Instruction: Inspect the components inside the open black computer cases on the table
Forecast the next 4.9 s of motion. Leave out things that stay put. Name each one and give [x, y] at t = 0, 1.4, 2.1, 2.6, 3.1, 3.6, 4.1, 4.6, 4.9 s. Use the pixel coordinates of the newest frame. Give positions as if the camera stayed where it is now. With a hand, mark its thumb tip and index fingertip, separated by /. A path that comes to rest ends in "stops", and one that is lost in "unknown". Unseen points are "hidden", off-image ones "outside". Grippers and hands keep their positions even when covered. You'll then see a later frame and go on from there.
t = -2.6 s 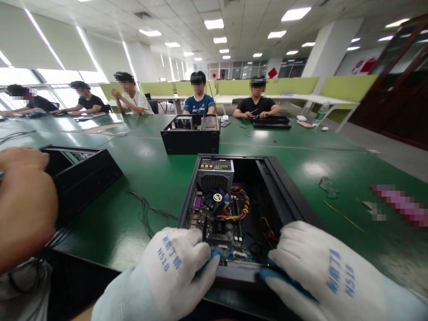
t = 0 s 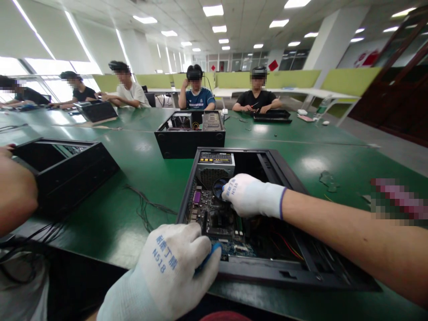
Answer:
black computer case with dark motherboard: [244, 214] [252, 220] stops
round black CPU fan with green label: [223, 190] [262, 185] [262, 189] [260, 189] [257, 190] [255, 190] stops
left hand: [214, 245]/[200, 264] [225, 205]/[227, 198] [218, 208]/[220, 195] [219, 205]/[221, 197] [218, 205]/[221, 197] [218, 201]/[220, 192] [215, 197]/[218, 193] unknown
right hand: [235, 206]/[232, 204] [263, 180]/[260, 180] [266, 182]/[263, 185] stops

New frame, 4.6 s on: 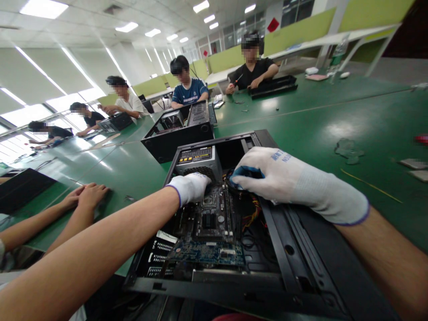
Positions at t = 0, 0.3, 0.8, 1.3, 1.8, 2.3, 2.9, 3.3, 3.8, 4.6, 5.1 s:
black computer case with dark motherboard: [233, 221] [233, 221] [233, 221] [227, 217] [195, 207] [115, 206] [77, 198] stops
round black CPU fan with green label: [241, 182] [241, 182] [241, 182] outside outside outside outside outside hidden hidden hidden
black computer case with blue motherboard: [180, 131] [180, 131] [180, 131] [180, 131] [180, 131] [180, 131] [178, 133] [180, 135] [189, 155] [211, 232] [212, 238]
right hand: [234, 179]/[239, 180] [233, 179]/[239, 181] [234, 179]/[238, 178] [281, 168]/[277, 159] [220, 163]/[217, 166] [133, 173]/[143, 168] [175, 141]/[179, 128] [178, 138]/[183, 131] [185, 166]/[197, 158] outside/[253, 320] outside

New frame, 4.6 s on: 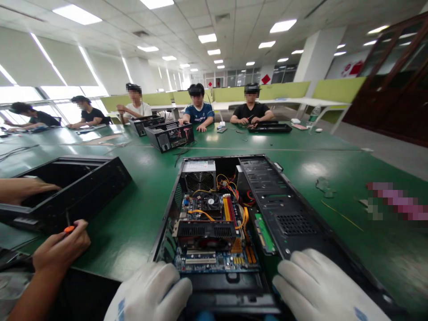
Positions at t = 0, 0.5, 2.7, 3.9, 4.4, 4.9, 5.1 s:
square CPU fan with metal heatsink: [212, 204] [212, 204] [218, 182] [224, 168] stops
right hand: [276, 295]/[281, 295] [283, 292]/[287, 306] [218, 192]/[222, 181] [220, 170]/[228, 163] [221, 172]/[227, 164] stops

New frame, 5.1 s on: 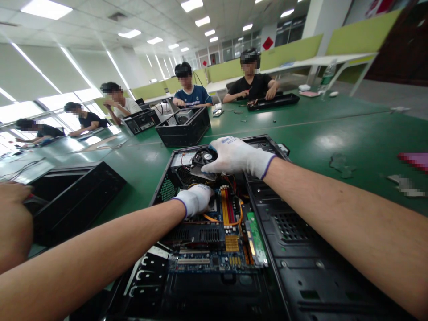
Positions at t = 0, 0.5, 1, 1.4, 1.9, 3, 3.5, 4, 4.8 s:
black computer case with blue motherboard: [223, 232] [223, 232] [223, 232] [223, 232] [223, 232] [222, 232] [211, 228] [189, 219] [77, 207]
square CPU fan with metal heatsink: [205, 163] [206, 164] [206, 167] [207, 168] [207, 172] [208, 203] [194, 207] [194, 207] hidden
left hand: [209, 210]/[212, 199] [209, 211]/[212, 199] [209, 211]/[213, 196] [210, 212]/[217, 193] [210, 216]/[219, 190] [181, 290]/[194, 272] outside/[174, 308] [135, 279]/[137, 282] [127, 199]/[119, 195]
right hand: [203, 170]/[213, 157] [203, 171]/[213, 158] [205, 173]/[213, 160] [205, 174]/[214, 161] [208, 179]/[217, 166] [212, 209]/[216, 192] unknown

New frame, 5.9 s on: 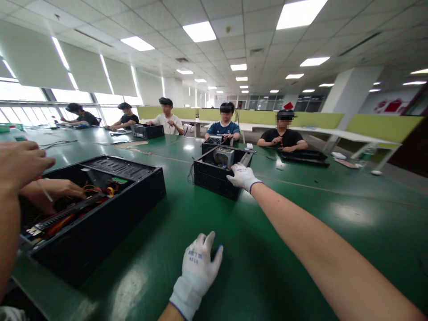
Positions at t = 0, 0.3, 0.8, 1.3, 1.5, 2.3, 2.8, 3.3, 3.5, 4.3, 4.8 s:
black computer case with braided yellow-red cables: [223, 172] [229, 185] [271, 241] outside outside outside outside outside outside outside outside
round black CPU fan with red label: hidden hidden outside outside outside outside [309, 313] [312, 314] [348, 320] [351, 293] [363, 309]
left hand: [217, 245]/[214, 233] [217, 244]/[213, 232] [249, 261]/[238, 239] outside unknown
right hand: [227, 176]/[232, 171] [239, 192]/[246, 188] [321, 301]/[324, 287] outside unknown

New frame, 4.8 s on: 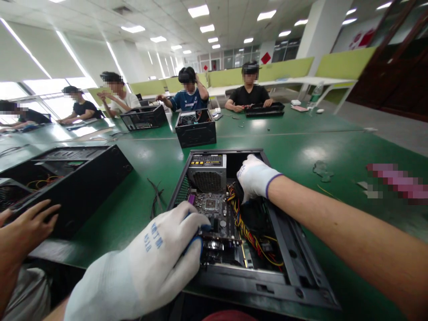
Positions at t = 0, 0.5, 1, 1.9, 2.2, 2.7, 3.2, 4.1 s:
left hand: [193, 241]/[210, 227] [215, 205]/[219, 191] [212, 208]/[221, 195] [213, 206]/[219, 197] [212, 208]/[219, 199] [211, 207]/[218, 198] [208, 199]/[215, 192] [213, 209]/[217, 199]
right hand: [246, 204]/[241, 189] [231, 190]/[240, 179] [237, 181]/[242, 170] stops

